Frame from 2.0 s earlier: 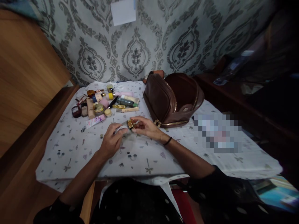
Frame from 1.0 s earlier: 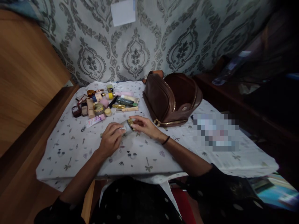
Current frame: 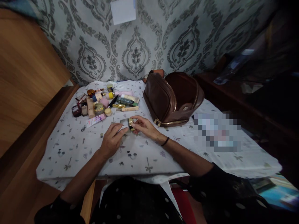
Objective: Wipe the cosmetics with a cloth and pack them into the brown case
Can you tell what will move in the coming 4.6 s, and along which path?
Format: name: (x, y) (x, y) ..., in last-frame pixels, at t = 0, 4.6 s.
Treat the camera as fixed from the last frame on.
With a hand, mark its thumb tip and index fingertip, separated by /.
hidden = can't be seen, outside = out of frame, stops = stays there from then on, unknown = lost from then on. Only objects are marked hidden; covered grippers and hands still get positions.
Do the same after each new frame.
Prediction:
white wiping cloth: (123, 129) (129, 137)
frosted jar with gold lid: (128, 125) (191, 86)
left hand: (122, 132)/(130, 129) (130, 135)/(131, 133)
right hand: (131, 125)/(130, 120) (167, 89)/(167, 101)

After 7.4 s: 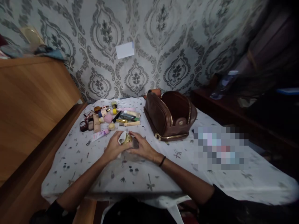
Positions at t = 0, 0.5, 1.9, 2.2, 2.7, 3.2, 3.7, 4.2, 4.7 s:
white wiping cloth: (121, 138) (119, 147) (127, 145) (122, 145) (118, 144) (124, 153) (129, 148) (115, 153) (119, 147)
frosted jar with gold lid: (130, 141) (129, 144) (131, 144) (131, 144) (130, 143) (130, 143) (133, 151) (127, 146) (130, 142)
left hand: (130, 141)/(127, 134) (123, 138)/(126, 136) (123, 148)/(131, 147) (118, 148)/(126, 148) (120, 143)/(123, 140) (124, 154)/(127, 152) (129, 148)/(132, 145) (120, 140)/(123, 138) (121, 145)/(121, 144)
right hand: (126, 151)/(127, 132) (126, 156)/(125, 135) (128, 151)/(128, 138) (128, 151)/(128, 138) (128, 151)/(128, 138) (128, 150)/(128, 136) (126, 154)/(125, 135) (126, 157)/(127, 130) (126, 151)/(127, 134)

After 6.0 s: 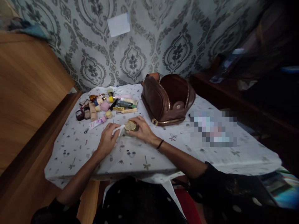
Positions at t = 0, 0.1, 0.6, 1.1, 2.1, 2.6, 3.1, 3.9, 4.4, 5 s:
white wiping cloth: (118, 129) (117, 129) (121, 127) (118, 130) (122, 130) (122, 130) (124, 127) stops
left hand: (119, 129)/(121, 128) (118, 129)/(120, 127) (118, 128)/(124, 126) (115, 133)/(121, 134) (117, 132)/(125, 131) (117, 132)/(124, 133) (120, 131)/(127, 129) (119, 131)/(126, 132) (120, 130)/(129, 128) (120, 131)/(129, 129)
right hand: (125, 132)/(128, 121) (126, 129)/(128, 121) (127, 128)/(125, 120) (128, 127)/(124, 120) (127, 124)/(124, 120) (127, 125)/(125, 121) (128, 127)/(124, 120) stops

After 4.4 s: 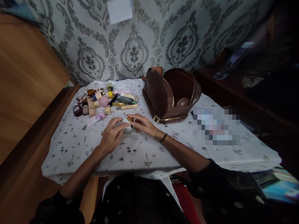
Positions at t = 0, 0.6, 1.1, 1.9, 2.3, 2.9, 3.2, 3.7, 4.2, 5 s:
left hand: (121, 128)/(130, 126) (121, 129)/(130, 126) (119, 131)/(127, 131) (122, 130)/(131, 129) (122, 133)/(129, 134) (122, 133)/(131, 134) (123, 131)/(132, 129) (122, 133)/(130, 134) (122, 133)/(130, 134) (122, 132)/(131, 131)
right hand: (130, 123)/(125, 116) (130, 124)/(125, 114) (129, 122)/(129, 121) (130, 123)/(126, 117) (129, 122)/(130, 122) (130, 122)/(131, 121) (131, 124)/(127, 117) (130, 121)/(131, 123) (130, 122)/(129, 122) (130, 124)/(128, 120)

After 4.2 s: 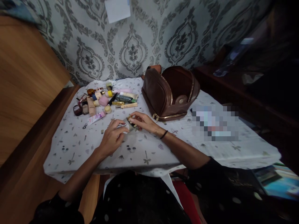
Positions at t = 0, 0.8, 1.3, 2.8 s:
white wiping cloth: (123, 128) (125, 126) (125, 127) (117, 120)
left hand: (121, 131)/(130, 132) (121, 130)/(130, 129) (121, 131)/(130, 130) (126, 119)/(125, 118)

